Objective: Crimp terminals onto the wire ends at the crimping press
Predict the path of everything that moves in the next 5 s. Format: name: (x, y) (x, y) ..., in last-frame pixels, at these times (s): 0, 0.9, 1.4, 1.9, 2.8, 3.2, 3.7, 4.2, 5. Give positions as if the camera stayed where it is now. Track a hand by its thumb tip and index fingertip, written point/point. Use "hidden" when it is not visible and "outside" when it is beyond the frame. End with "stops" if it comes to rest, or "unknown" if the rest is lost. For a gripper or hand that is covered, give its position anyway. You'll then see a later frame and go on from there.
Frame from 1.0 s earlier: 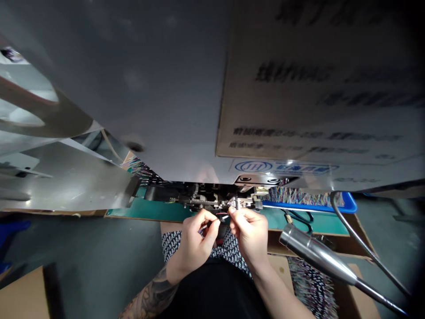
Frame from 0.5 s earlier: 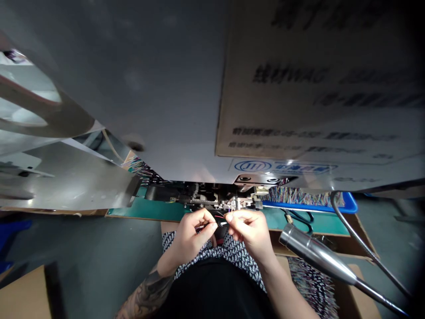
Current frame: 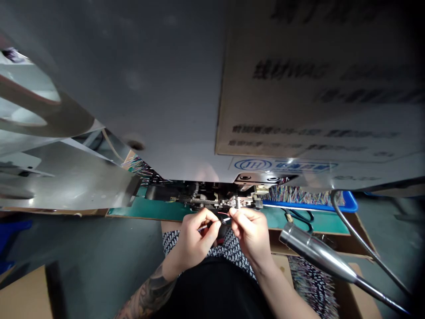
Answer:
bunch of short wires: (207, 227) (203, 226) (206, 225) (205, 225) (212, 254) (213, 256) (213, 255) (215, 245) (210, 237)
short multicolored cable: (225, 218) (221, 220) (225, 217) (224, 216) (234, 241) (235, 243) (235, 241) (231, 237) hidden
left hand: (218, 221)/(216, 231) (216, 221)/(214, 231) (218, 219)/(218, 229) (217, 218)/(216, 227) (237, 268)/(240, 229) (239, 269)/(244, 234) (236, 268)/(241, 235) (237, 245)/(229, 248) (228, 234)/(230, 238)
right hand: (230, 207)/(233, 229) (223, 213)/(225, 224) (229, 205)/(232, 228) (228, 205)/(230, 226) (234, 237)/(234, 251) (235, 238)/(234, 253) (235, 238)/(231, 248) (234, 237)/(225, 236) unknown

